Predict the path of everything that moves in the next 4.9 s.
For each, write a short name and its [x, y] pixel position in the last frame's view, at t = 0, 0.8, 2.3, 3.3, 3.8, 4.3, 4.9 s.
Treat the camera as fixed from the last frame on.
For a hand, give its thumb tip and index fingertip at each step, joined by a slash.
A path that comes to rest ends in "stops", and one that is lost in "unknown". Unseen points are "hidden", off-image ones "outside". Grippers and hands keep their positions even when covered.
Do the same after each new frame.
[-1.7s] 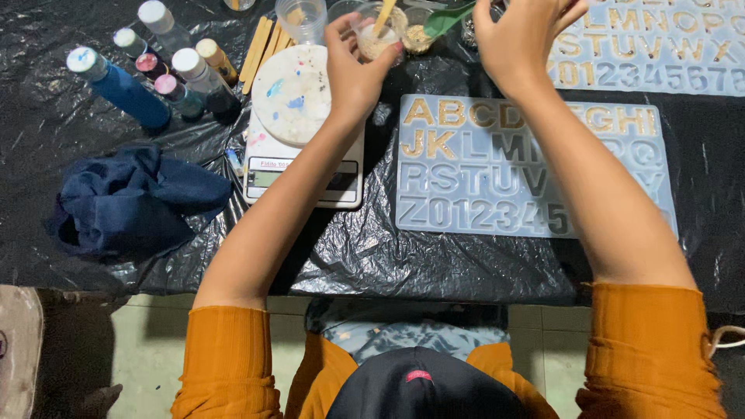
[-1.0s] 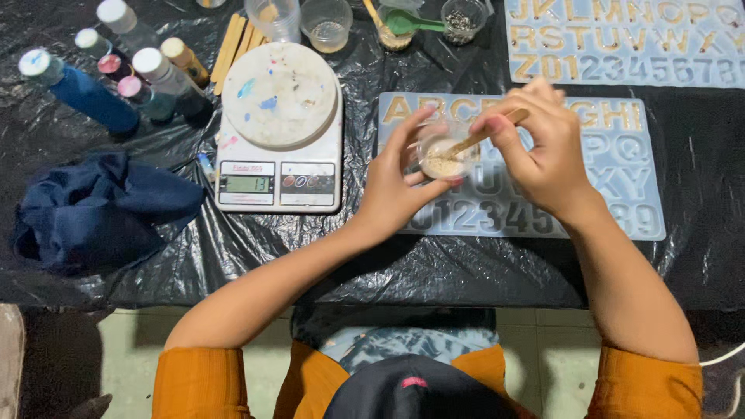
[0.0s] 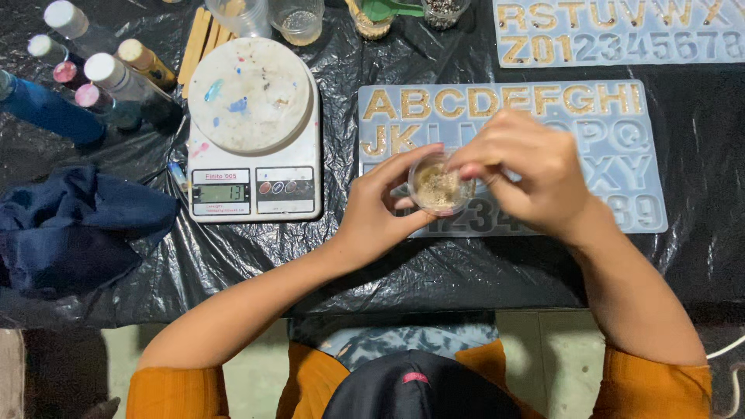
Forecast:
small clear plastic cup of beige glitter resin: [440, 185] [424, 169] [439, 148] [406, 124] [390, 124] [377, 127] [377, 127]
wooden stirring stick: [468, 168] [463, 168] [480, 127] [509, 93] [477, 121] [471, 125] [464, 134]
left hand: [447, 213]/[439, 151] [435, 193]/[423, 134] [447, 178]/[441, 109] [426, 156]/[397, 98] [415, 153]/[373, 92] [403, 151]/[357, 94] [404, 152]/[359, 94]
right hand: [462, 165]/[454, 169] [466, 154]/[453, 162] [491, 124]/[475, 125] [540, 66]/[528, 80] [490, 101]/[480, 116] [480, 110]/[476, 125] [474, 120]/[470, 132]

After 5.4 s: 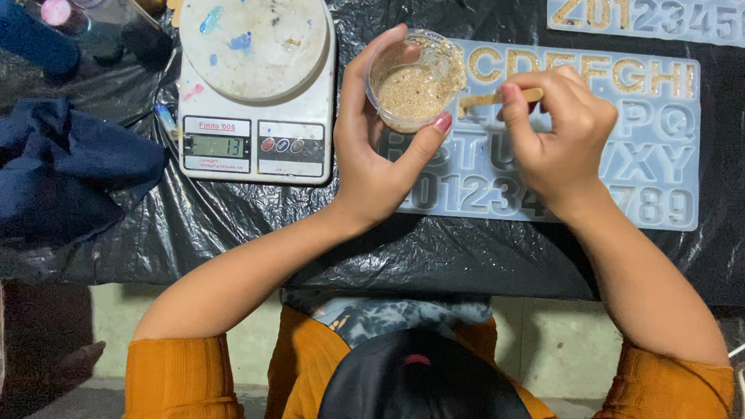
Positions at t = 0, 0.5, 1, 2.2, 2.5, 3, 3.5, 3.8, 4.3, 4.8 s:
small clear plastic cup of beige glitter resin: [416, 80] [418, 81] [418, 82] [420, 82] [421, 83] [452, 96] [456, 115] [451, 113] [440, 94] [426, 82]
wooden stirring stick: [501, 98] [503, 90] [505, 88] [498, 102] [502, 104] [624, 53] [542, 108] [526, 102] [505, 101] [533, 74]
left hand: [445, 115]/[397, 35] [447, 117]/[400, 36] [448, 117]/[399, 37] [449, 116]/[403, 38] [450, 114]/[402, 37] [463, 137]/[445, 60] [448, 159]/[474, 75] [443, 155]/[469, 70] [447, 136]/[439, 52] [444, 119]/[414, 44]
right hand: [513, 82]/[505, 101] [515, 74]/[508, 94] [515, 72]/[507, 95] [506, 81]/[503, 102] [508, 84]/[505, 106] [669, 32]/[632, 45] [568, 91]/[542, 102] [547, 94]/[527, 100] [530, 79]/[512, 90] [570, 52]/[562, 63]

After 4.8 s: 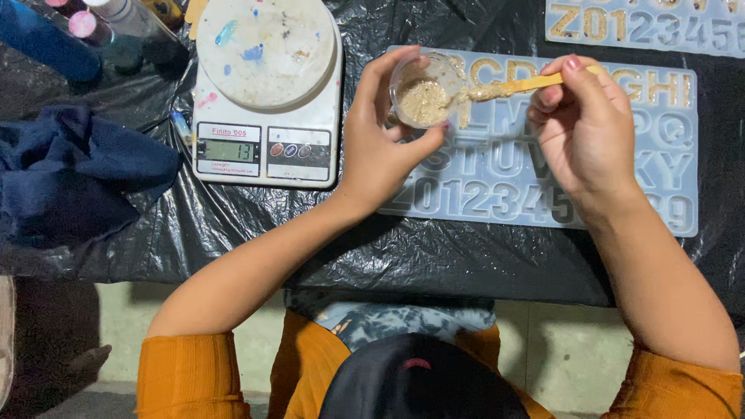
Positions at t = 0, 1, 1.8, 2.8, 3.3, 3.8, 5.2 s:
wooden stirring stick: [530, 84] [528, 102] [527, 106] [502, 114] [502, 113] [498, 118] [510, 110]
right hand: [565, 63]/[558, 73] [546, 81]/[531, 96] [536, 85]/[527, 102] [512, 100]/[502, 111] [512, 102]/[502, 114] [503, 105]/[500, 119] [513, 98]/[507, 110]

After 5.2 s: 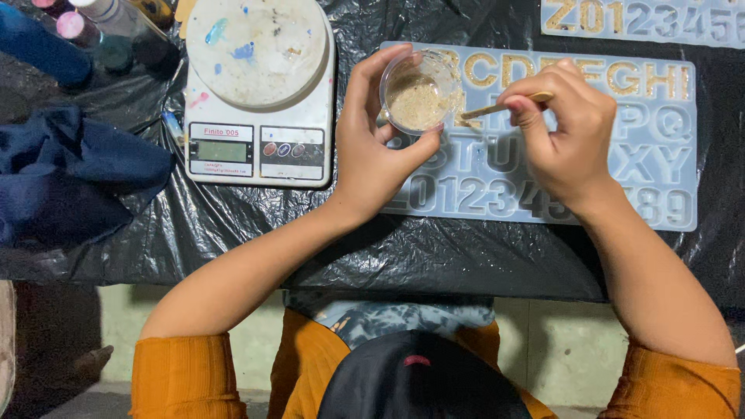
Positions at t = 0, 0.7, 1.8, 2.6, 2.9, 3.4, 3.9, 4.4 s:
small clear plastic cup of beige glitter resin: [420, 92] [421, 94] [421, 94] [423, 93] [420, 88] [420, 91] [422, 92] [445, 108]
wooden stirring stick: [505, 106] [501, 112] [506, 111] [550, 93] [530, 86] [501, 95] [508, 86] [537, 113]
left hand: [440, 127]/[407, 55] [442, 127]/[407, 56] [441, 127]/[410, 56] [441, 127]/[410, 57] [443, 123]/[403, 53] [444, 126]/[404, 55] [444, 127]/[407, 57] [448, 149]/[440, 74]
right hand: [508, 94]/[503, 106] [502, 97]/[499, 110] [506, 98]/[509, 109] [563, 80]/[547, 94] [563, 73]/[532, 80] [516, 80]/[503, 89] [522, 75]/[508, 84] [583, 121]/[548, 108]

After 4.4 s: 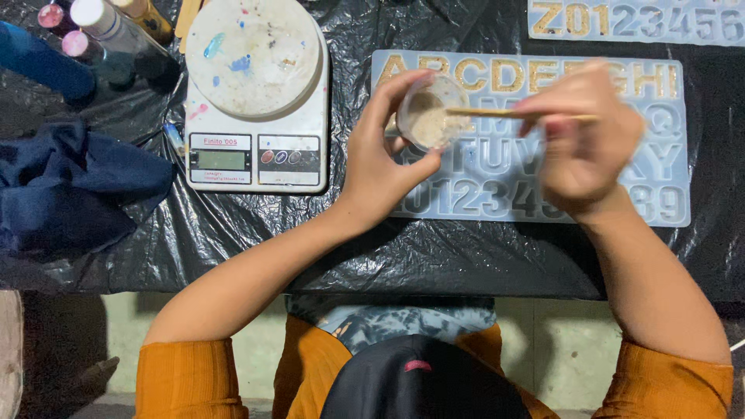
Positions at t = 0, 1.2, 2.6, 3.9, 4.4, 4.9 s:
wooden stirring stick: [520, 114] [495, 95] [538, 91] [529, 95] [524, 94] [518, 100]
left hand: [438, 152]/[426, 80] [456, 148]/[431, 77] [443, 136]/[410, 72] stops
right hand: [563, 121]/[531, 109] [533, 67]/[514, 80] [566, 59]/[541, 85] [552, 66]/[533, 91] [544, 65]/[527, 91] [534, 70]/[520, 95]

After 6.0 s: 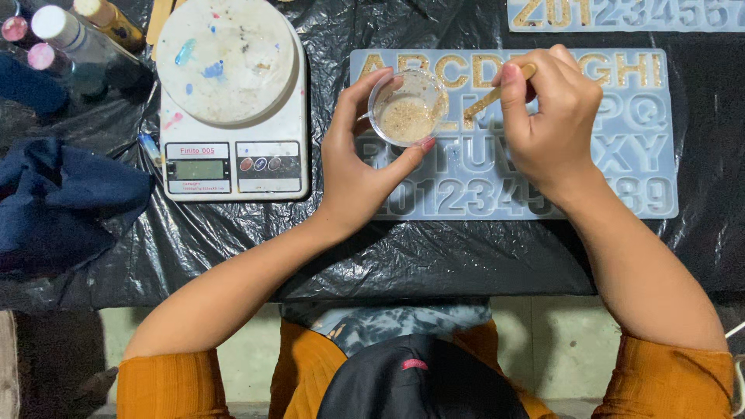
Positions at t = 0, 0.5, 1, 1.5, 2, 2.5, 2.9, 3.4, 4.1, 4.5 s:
small clear plastic cup of beige glitter resin: [407, 107] [416, 106] [438, 83] [453, 95] [444, 80] [446, 83] [447, 86] [436, 67] [413, 111] [419, 121]
wooden stirring stick: [498, 92] [505, 86] [530, 67] [498, 84] [525, 56] [526, 73] [525, 72] [524, 76] [510, 79] [512, 79]
left hand: [429, 140]/[387, 74] [434, 143]/[398, 73] [446, 122]/[423, 53] [455, 125]/[453, 53] [457, 112]/[424, 43] [460, 117]/[424, 46] [462, 121]/[421, 49] [454, 109]/[403, 29] [430, 145]/[387, 70] [432, 156]/[395, 82]
right hand: [517, 63]/[503, 89] [525, 55]/[510, 81] [563, 39]/[535, 64] [529, 55]/[496, 78] [575, 22]/[553, 39] [552, 39]/[525, 67] [549, 43]/[524, 65] [551, 51]/[526, 69] [527, 52]/[509, 76] [530, 48]/[517, 77]

